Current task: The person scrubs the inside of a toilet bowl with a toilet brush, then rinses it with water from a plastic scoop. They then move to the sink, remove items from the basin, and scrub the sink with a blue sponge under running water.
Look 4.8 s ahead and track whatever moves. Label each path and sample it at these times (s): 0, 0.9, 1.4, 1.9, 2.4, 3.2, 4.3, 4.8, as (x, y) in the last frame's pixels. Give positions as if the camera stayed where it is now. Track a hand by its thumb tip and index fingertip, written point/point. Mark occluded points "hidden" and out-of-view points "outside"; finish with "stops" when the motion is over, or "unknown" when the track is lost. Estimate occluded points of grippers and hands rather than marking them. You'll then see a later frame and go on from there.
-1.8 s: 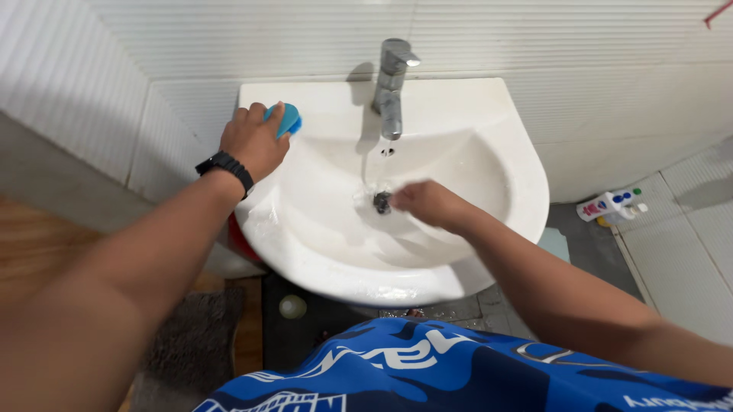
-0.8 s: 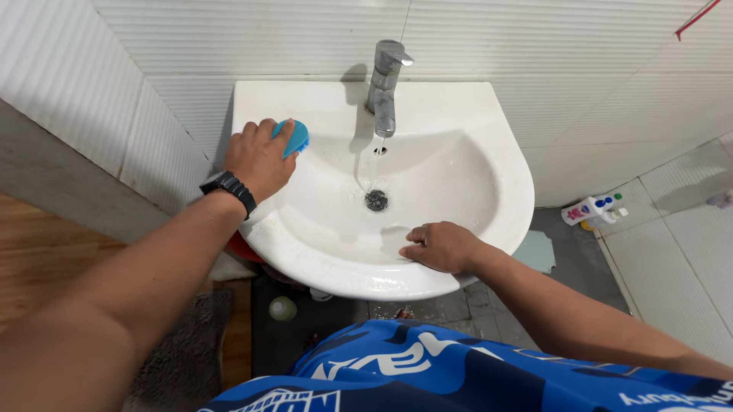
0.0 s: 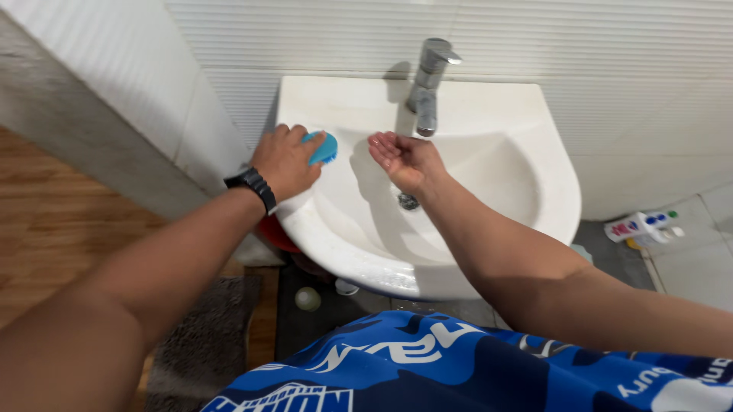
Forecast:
blue scrub brush: (321, 147) (342, 123) (346, 209) (413, 198) (490, 149) (515, 89) (433, 187) (412, 192)
left hand: (318, 165)/(323, 133) (327, 140)/(337, 114) (331, 221)/(344, 192) (407, 215)/(405, 188) (423, 152)/(425, 148) (423, 145)/(430, 142) (405, 218)/(394, 229) (451, 133)/(452, 102)
right hand: (400, 140)/(389, 136) (431, 152)/(417, 150) (391, 144)/(375, 149) (413, 219)/(410, 176) (496, 174)/(506, 147) (515, 113)/(509, 84) (442, 204)/(429, 179) (431, 205)/(415, 182)

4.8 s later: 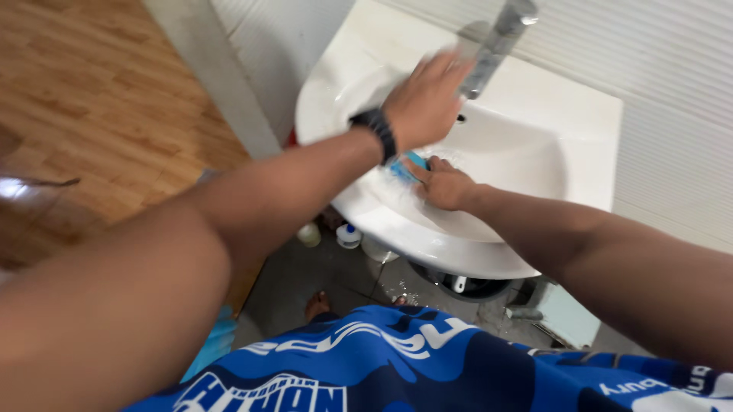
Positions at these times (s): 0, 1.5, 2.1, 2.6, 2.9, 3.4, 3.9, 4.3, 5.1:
blue scrub brush: (409, 167) (455, 209) (511, 222) (592, 149) (592, 160) (578, 153) (583, 143) (606, 112) (550, 94)
left hand: (455, 106)/(465, 71) (340, 148)/(342, 152) (378, 189)/(375, 179) (385, 196)/(378, 196) (386, 195)/(376, 194) (386, 196)/(377, 196) (388, 194)/(379, 196) (389, 198)/(378, 199) (390, 195)/(373, 203)
right hand: (424, 186)/(416, 158) (443, 218)/(440, 200) (494, 245)/(494, 217) (590, 173)/(590, 143) (593, 179)/(588, 149) (591, 181)/(576, 154) (585, 170)/(573, 144) (584, 132)/(602, 104) (530, 115)/(545, 81)

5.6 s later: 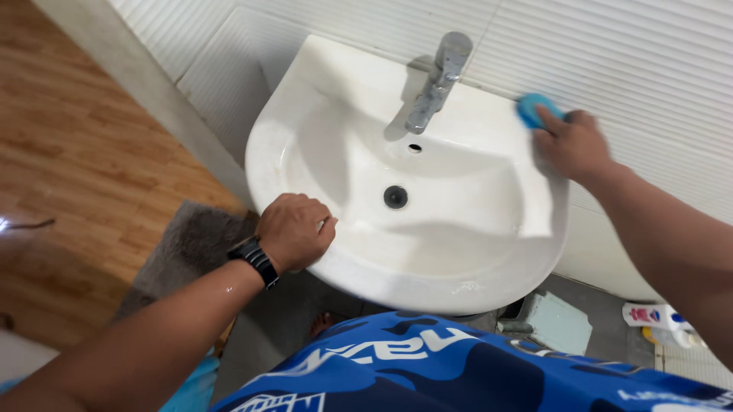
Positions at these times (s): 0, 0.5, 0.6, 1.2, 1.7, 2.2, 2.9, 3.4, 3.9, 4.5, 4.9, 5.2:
blue scrub brush: (538, 111) (486, 90) (534, 108) (508, 112) (473, 122) (509, 52) (463, 54) (453, 36) (468, 53) (468, 55) (472, 59) (451, 53)
left hand: (330, 223)/(320, 229) (333, 227)/(325, 229) (332, 227)/(325, 229) (330, 230)/(321, 229) (427, 151)/(424, 137) (475, 102)/(437, 63) (461, 75)/(439, 75) (457, 75)/(431, 71) (458, 76)/(435, 72) (459, 75)/(434, 73) (458, 74)/(434, 72) (460, 70)/(434, 67)
right hand: (524, 131)/(529, 106) (496, 112)/(490, 85) (540, 130)/(535, 102) (514, 132)/(512, 106) (484, 145)/(482, 117) (507, 82)/(501, 60) (474, 72)/(467, 37) (468, 55)/(457, 25) (470, 79)/(470, 43) (471, 77)/(469, 39) (478, 77)/(469, 46) (466, 74)/(458, 41)

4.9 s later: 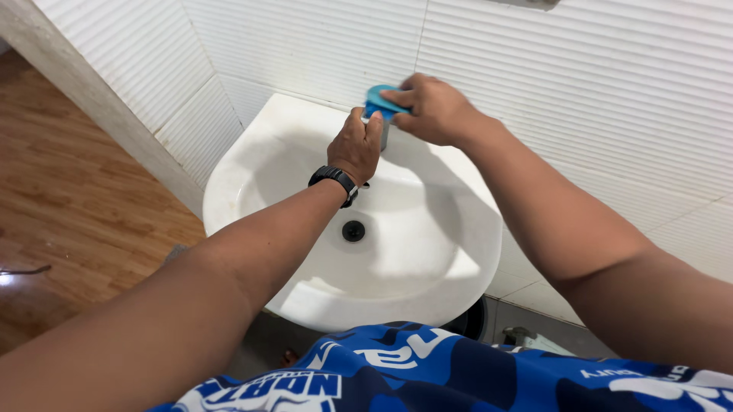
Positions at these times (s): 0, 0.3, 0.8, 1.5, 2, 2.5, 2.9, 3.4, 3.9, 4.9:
blue scrub brush: (387, 102) (370, 98) (379, 108) (375, 137) (374, 139) (385, 143) (371, 131) (379, 137) (384, 146) (389, 142)
left hand: (376, 114)/(365, 114) (376, 110)/(365, 111) (370, 115)/(361, 98) (368, 113)/(363, 97) (353, 109)/(362, 128) (341, 107)/(360, 129) (341, 112)/(359, 138) (343, 115)/(358, 141) (361, 127)/(366, 142) (358, 132)/(366, 148)
right hand: (393, 115)/(385, 92) (383, 114)/(377, 89) (380, 131)/(393, 99) (370, 149)/(375, 128) (378, 163)/(363, 130) (392, 166)/(373, 136) (378, 156)/(363, 125) (397, 160)/(376, 133) (395, 125)/(384, 132) (392, 117)/(387, 123)

